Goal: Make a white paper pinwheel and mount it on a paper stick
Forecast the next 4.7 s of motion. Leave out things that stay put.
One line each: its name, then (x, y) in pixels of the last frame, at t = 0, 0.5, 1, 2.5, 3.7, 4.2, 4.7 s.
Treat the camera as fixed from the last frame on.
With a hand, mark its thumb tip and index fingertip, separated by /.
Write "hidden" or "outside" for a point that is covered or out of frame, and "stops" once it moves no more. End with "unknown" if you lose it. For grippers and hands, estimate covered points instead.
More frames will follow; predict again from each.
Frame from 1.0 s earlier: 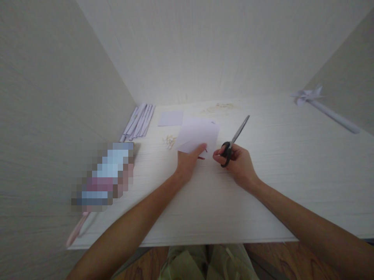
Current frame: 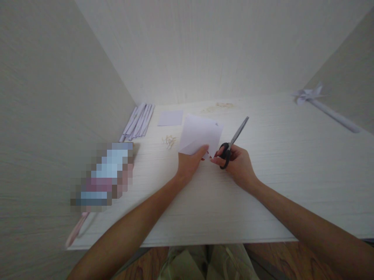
black-handled scissors: (231, 145) (232, 144) (233, 144) (233, 142) (214, 163) stops
white paper square with corner slits: (200, 136) (201, 136) (204, 138) (190, 135) (174, 134) (178, 134) (179, 134)
left hand: (207, 145)/(204, 146) (207, 145)/(204, 148) (210, 147)/(206, 146) (201, 141)/(197, 140) (185, 134)/(188, 136) (189, 136)/(189, 137) (190, 136)/(191, 138)
right hand: (211, 159)/(218, 155) (211, 159)/(219, 155) (212, 155)/(221, 155) (214, 155)/(221, 154) (209, 174)/(222, 180) stops

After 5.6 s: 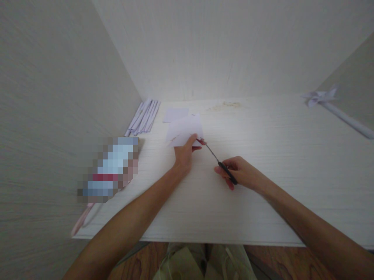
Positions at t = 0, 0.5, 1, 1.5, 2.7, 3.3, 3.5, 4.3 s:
black-handled scissors: (219, 163) (218, 162) (237, 141) (249, 137) (252, 139) (246, 143) stops
white paper square with corner slits: (185, 131) (185, 131) (196, 132) (217, 138) (204, 135) (205, 133) (207, 134) (210, 135)
left hand: (197, 133)/(197, 136) (197, 133)/(197, 136) (207, 138)/(206, 140) (209, 139)/(207, 141) (215, 145)/(214, 147) (215, 145)/(213, 150) (217, 146)/(214, 152) (218, 148)/(215, 152)
right hand: (214, 170)/(226, 179) (213, 170)/(226, 178) (223, 151)/(227, 157) (225, 152)/(235, 150) (228, 148)/(235, 147) (220, 155)/(229, 152) stops

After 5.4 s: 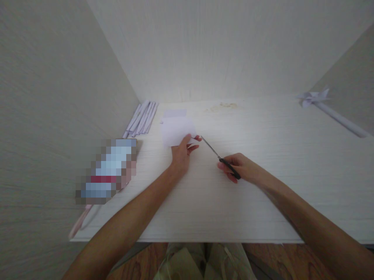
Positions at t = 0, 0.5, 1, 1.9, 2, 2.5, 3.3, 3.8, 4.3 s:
black-handled scissors: (220, 159) (219, 161) (219, 160) (218, 160) (218, 160) (218, 159) (218, 160) (233, 139) (215, 115)
right hand: (215, 165)/(229, 175) (215, 168)/(229, 177) (215, 167)/(230, 177) (214, 167)/(228, 177) (214, 166)/(228, 177) (214, 166)/(227, 176) (213, 170)/(227, 177) (222, 153)/(225, 154) (223, 119)/(223, 118)

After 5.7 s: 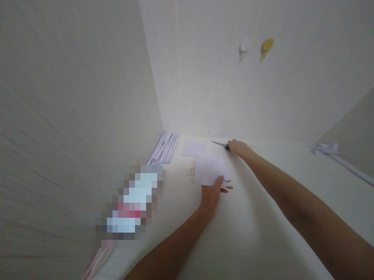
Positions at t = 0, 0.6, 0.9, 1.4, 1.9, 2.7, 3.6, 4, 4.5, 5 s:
white paper square with corner slits: (211, 170) (211, 170) (213, 170) (224, 173) (230, 177) (229, 178) (234, 181) (237, 182) (240, 183) (242, 189)
left hand: (223, 175)/(226, 177) (223, 176)/(225, 176) (227, 177)/(228, 179) (236, 184)/(236, 188) (242, 190)/(243, 199) (239, 189)/(238, 191) (244, 195)/(241, 198) (236, 184)/(232, 184) (237, 188)/(234, 189) (246, 202)/(242, 186)

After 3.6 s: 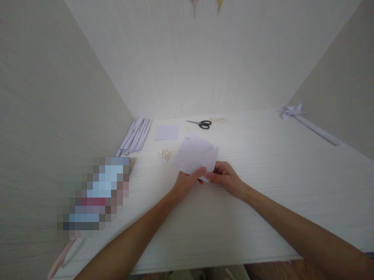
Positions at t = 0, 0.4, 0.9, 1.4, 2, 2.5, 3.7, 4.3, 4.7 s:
white paper square with corner slits: (196, 156) (199, 157) (203, 158) (204, 163) (198, 154) (197, 154) (196, 155) (194, 154) (198, 154)
left hand: (206, 168)/(204, 172) (198, 159)/(197, 160) (199, 163)/(199, 164) (206, 174)/(205, 160) (202, 163)/(199, 160) (201, 163)/(200, 164) (201, 162)/(199, 165) (200, 160)/(196, 162) (203, 162)/(199, 162)
right hand: (204, 175)/(206, 177) (207, 174)/(208, 176) (219, 160)/(223, 164) (221, 162)/(233, 167) (211, 165)/(212, 171) (204, 170)/(206, 177) (202, 176)/(203, 179) (203, 179)/(206, 180) (198, 175)/(204, 181)

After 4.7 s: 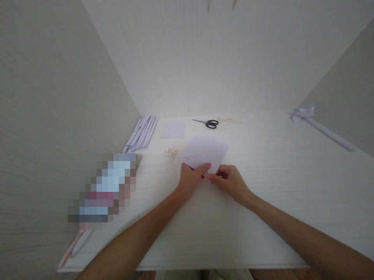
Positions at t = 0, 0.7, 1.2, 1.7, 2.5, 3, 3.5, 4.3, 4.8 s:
left hand: (210, 163)/(206, 162) (208, 164)/(206, 166) (209, 163)/(206, 166) (211, 166)/(208, 163) (209, 163)/(206, 168) (209, 162)/(205, 166) (198, 155)/(198, 157) (208, 162)/(207, 164) (207, 161)/(205, 166)
right hand: (205, 176)/(211, 181) (202, 180)/(209, 181) (203, 180)/(210, 180) (204, 180)/(212, 185) (207, 172)/(211, 179) (207, 172)/(211, 178) (217, 162)/(221, 169) (209, 169)/(210, 178) (208, 175)/(209, 177)

